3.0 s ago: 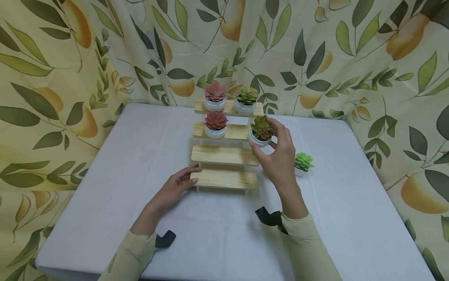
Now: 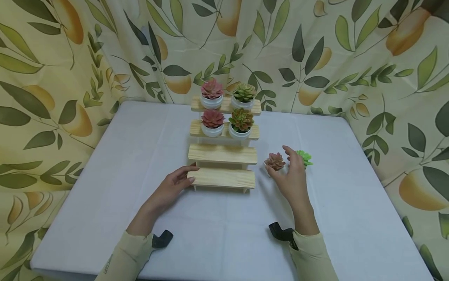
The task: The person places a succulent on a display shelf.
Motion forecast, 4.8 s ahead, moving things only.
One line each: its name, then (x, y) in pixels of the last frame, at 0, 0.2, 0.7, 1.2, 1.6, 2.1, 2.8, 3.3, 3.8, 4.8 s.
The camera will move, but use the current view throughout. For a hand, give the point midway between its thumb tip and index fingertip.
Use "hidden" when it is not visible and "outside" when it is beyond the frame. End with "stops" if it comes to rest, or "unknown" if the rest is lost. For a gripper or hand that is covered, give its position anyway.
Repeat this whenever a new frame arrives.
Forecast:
dusty pink succulent in square white pot: (274, 164) (274, 164) (274, 164) (274, 164) (275, 164) (276, 162) (270, 155) (242, 153) (219, 150) (208, 148)
right hand: (283, 156) (282, 160) (281, 161) (281, 161) (281, 161) (282, 159) (276, 152) (248, 151) (226, 148) (214, 146)

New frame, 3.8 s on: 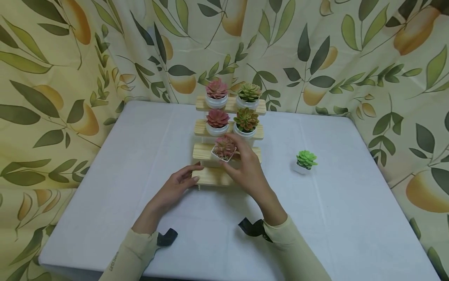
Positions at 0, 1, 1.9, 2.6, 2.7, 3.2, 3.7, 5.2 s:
dusty pink succulent in square white pot: (224, 149) (213, 148) stops
right hand: (230, 148) (219, 145) (239, 147) (292, 153) (297, 156) (313, 162) (311, 162) (308, 157)

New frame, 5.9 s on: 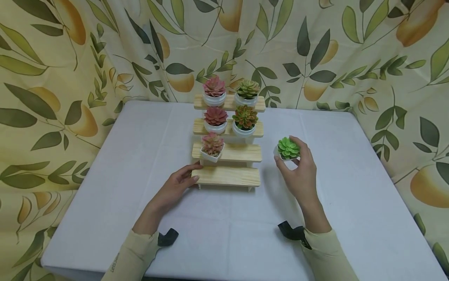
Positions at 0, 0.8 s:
bright green succulent in white pot: (288, 151) (252, 150)
right hand: (290, 147) (254, 148)

